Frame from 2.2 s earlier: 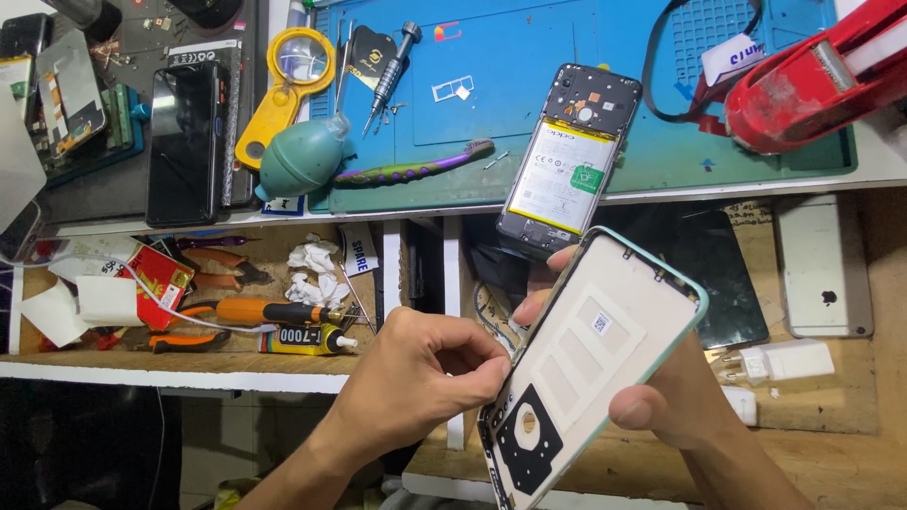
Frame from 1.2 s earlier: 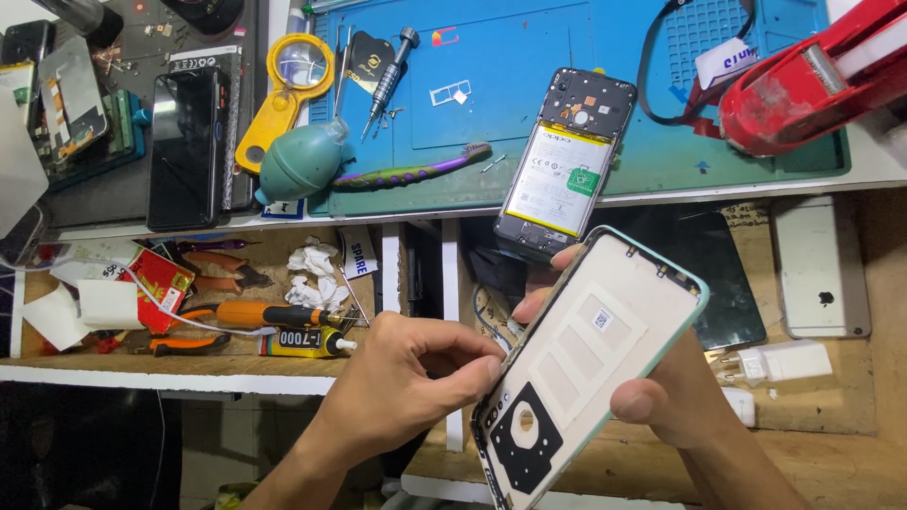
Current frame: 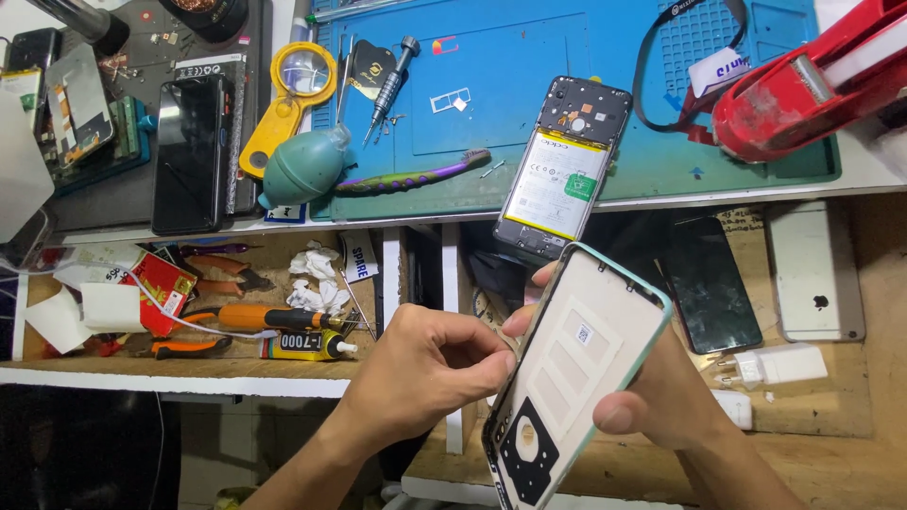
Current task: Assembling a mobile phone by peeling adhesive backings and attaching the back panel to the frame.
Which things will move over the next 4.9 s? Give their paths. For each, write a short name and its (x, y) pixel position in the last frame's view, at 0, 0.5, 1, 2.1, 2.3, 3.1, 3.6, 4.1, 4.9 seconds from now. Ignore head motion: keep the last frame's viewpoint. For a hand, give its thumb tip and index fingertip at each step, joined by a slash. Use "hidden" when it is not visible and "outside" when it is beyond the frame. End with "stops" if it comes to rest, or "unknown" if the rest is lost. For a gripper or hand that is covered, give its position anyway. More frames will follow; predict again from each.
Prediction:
mint green phone back cover: (571, 380) (587, 353) (583, 358) (583, 361) (583, 360) (565, 370) (593, 306) (362, 381) (606, 250)
left hand: (509, 363)/(512, 377) (496, 357)/(517, 328) (497, 358)/(516, 315) (498, 363)/(519, 336) (497, 360)/(516, 326) (497, 344)/(503, 353) (490, 446)/(430, 230) (196, 421)/(299, 234) (481, 186)/(469, 186)
right hand: (603, 412)/(542, 279) (639, 383)/(579, 251) (635, 385)/(576, 255) (634, 392)/(575, 254) (631, 387)/(573, 255) (593, 417)/(559, 267) (628, 394)/(618, 243) (556, 506)/(473, 322) (618, 280)/(547, 223)

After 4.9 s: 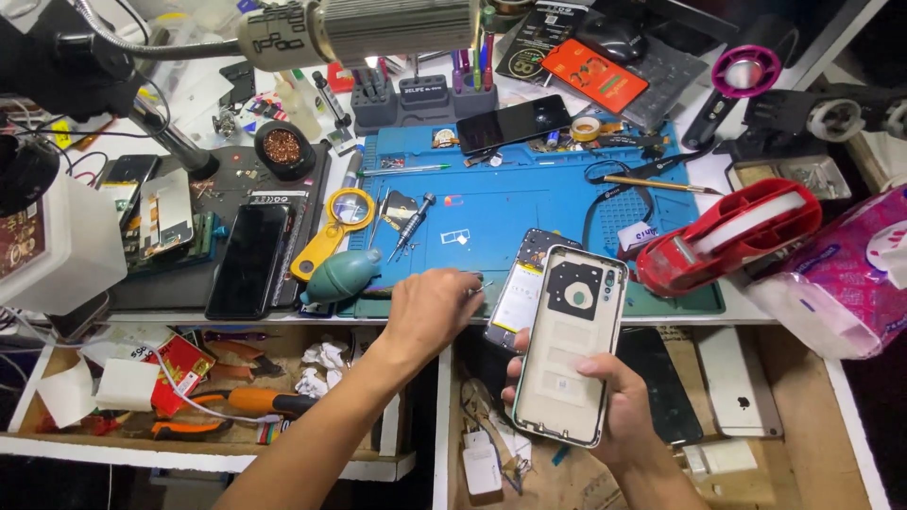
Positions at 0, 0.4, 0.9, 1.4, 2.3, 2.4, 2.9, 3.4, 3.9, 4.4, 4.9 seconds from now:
mint green phone back cover: (570, 346) (563, 357) (574, 366) (547, 374) (542, 374) (544, 375) (538, 380) stops
small thin phone side button: hidden hidden hidden (476, 381) (490, 383) (491, 383) (498, 398) (486, 387) (475, 376) stops
left hand: (481, 297)/(471, 296) (465, 288)/(467, 299) (474, 314)/(473, 318) (472, 392)/(471, 400) (488, 391)/(501, 399) (488, 391)/(501, 397) (493, 408)/(492, 415) (479, 393)/(479, 398) (469, 387)/(464, 383) (470, 387)/(472, 393) (474, 388)/(470, 395)
right hand: (578, 365)/(530, 326) (580, 374)/(527, 322) (584, 390)/(531, 333) (559, 400)/(510, 347) (559, 399)/(495, 377) (560, 402)/(498, 376) (551, 410)/(491, 389) (556, 403)/(500, 343) (559, 401)/(503, 346) (563, 406)/(493, 378) (562, 409)/(499, 378)

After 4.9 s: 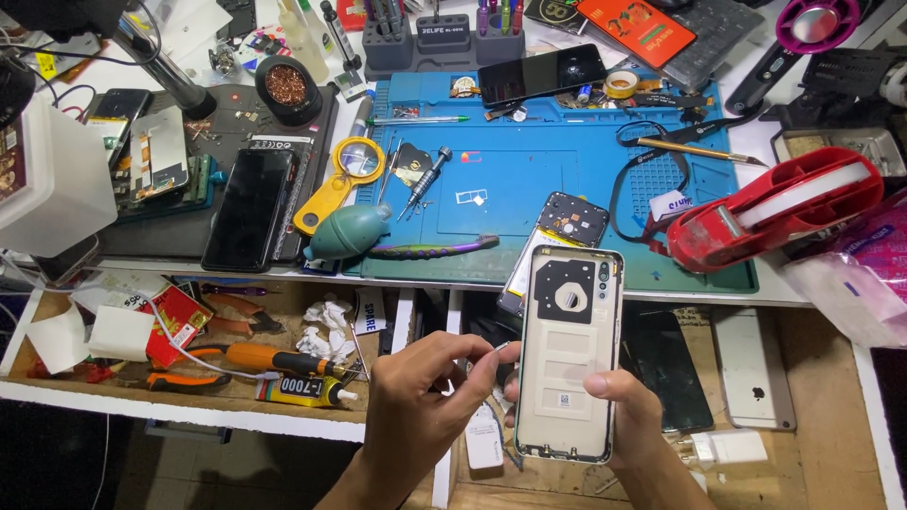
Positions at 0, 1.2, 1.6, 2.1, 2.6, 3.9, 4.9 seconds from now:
mint green phone back cover: (568, 353) (538, 386) (563, 353) (565, 345) (565, 351) (569, 347) (561, 358)
small thin phone side button: (502, 347) hidden (472, 340) (502, 332) (530, 325) (490, 315) (526, 309)
left hand: (496, 354)/(491, 361) (499, 360)/(490, 358) (464, 346)/(457, 350) (518, 334)/(514, 328) (525, 338)/(518, 340) (484, 329)/(497, 312) (519, 318)/(522, 311)
right hand: (590, 381)/(517, 345) (605, 330)/(492, 355) (649, 319)/(503, 363) (652, 337)/(535, 313) (657, 345)/(546, 314) (643, 340)/(523, 313) (530, 393)/(512, 332)

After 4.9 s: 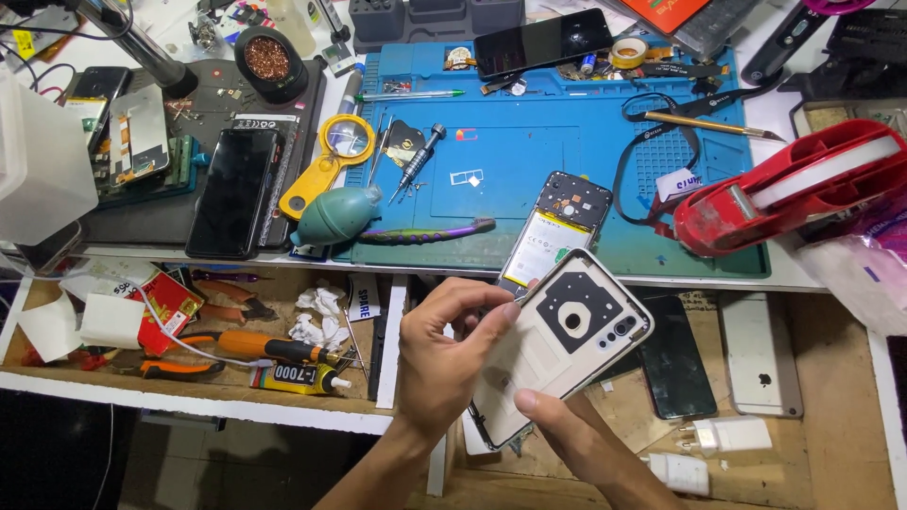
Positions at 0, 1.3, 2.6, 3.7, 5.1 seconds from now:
mint green phone back cover: (556, 350) (531, 354) (527, 358) (526, 367) (521, 375)
left hand: (510, 309)/(514, 301) (511, 313)/(510, 308) (508, 317)/(507, 314) (501, 320)/(498, 323) (493, 322)/(486, 324)
right hand: (522, 387)/(505, 321) (509, 412)/(493, 352) (504, 419)/(491, 348) (506, 428)/(476, 358) (525, 425)/(498, 312)

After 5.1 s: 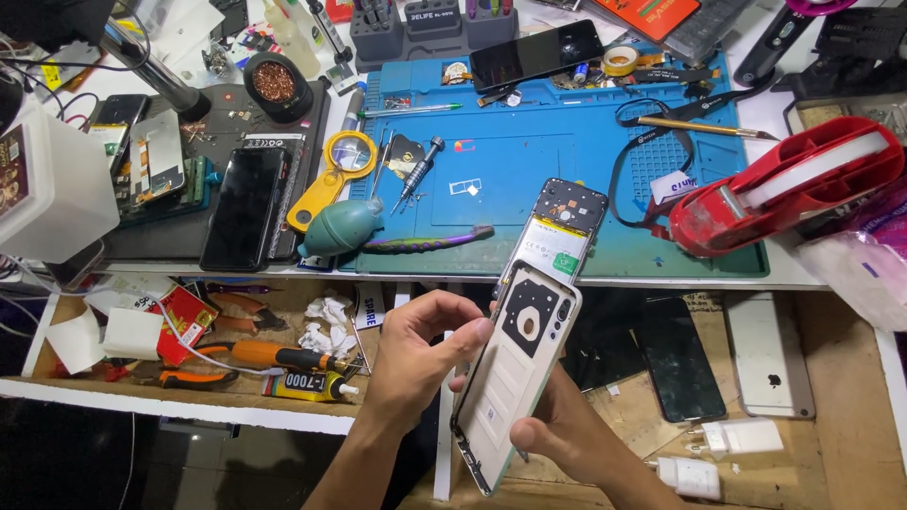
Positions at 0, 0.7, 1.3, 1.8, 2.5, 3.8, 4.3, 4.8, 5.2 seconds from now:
mint green phone back cover: (514, 374) (511, 374) (508, 379) (504, 381) (503, 382) (502, 380) (510, 375) (504, 368) (468, 447)
left hand: (489, 324)/(482, 326) (481, 338)/(485, 336) (464, 340)/(475, 345) (474, 347)/(478, 351) (475, 349)/(478, 347) (469, 354)/(477, 354) (477, 343)/(488, 340) (467, 333)/(468, 327) (458, 393)/(445, 406)
right hand: (515, 420)/(494, 314) (505, 425)/(491, 318) (513, 430)/(471, 347) (505, 447)/(476, 350) (505, 445)/(476, 349) (506, 438)/(473, 356) (500, 429)/(494, 320) (561, 365)/(509, 339) (517, 394)/(502, 364)

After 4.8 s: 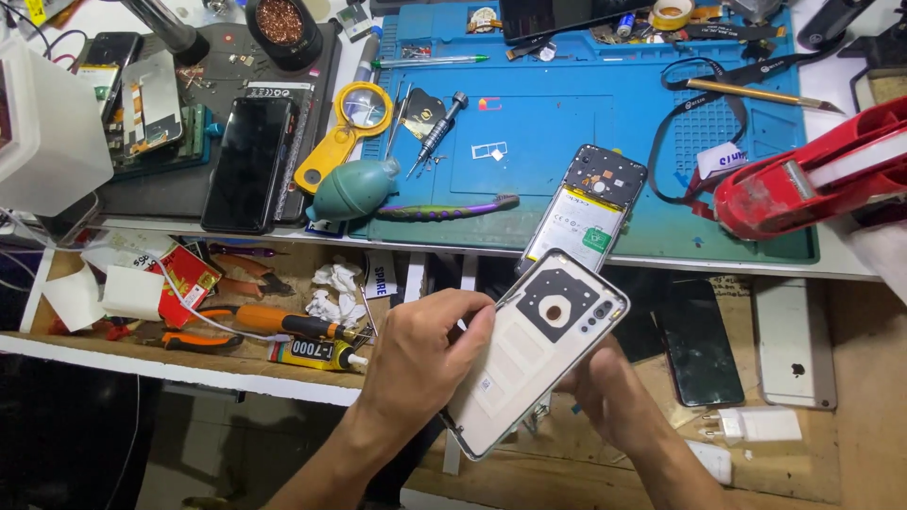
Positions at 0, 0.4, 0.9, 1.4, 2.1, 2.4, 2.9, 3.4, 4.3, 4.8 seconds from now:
mint green phone back cover: (533, 354) (489, 435) (505, 448) (513, 458) (518, 453) (517, 456) (519, 460) (516, 463) (521, 466) (524, 467)
left hand: (494, 315)/(494, 308) (479, 377)/(464, 389) (510, 387)/(493, 398) (512, 391)/(511, 403) (520, 390)/(517, 401) (521, 397)/(518, 405) (509, 398)/(494, 406) (502, 403)/(491, 406) (511, 399)/(515, 413) (517, 402)/(511, 416)
right hand: (600, 357)/(537, 322) (545, 382)/(529, 349) (533, 402)/(538, 411) (533, 406)/(547, 428) (539, 404)/(556, 427) (534, 405)/(550, 430) (536, 408)/(549, 429) (535, 412)/(550, 431) (534, 413)/(551, 436) (534, 414)/(557, 437)

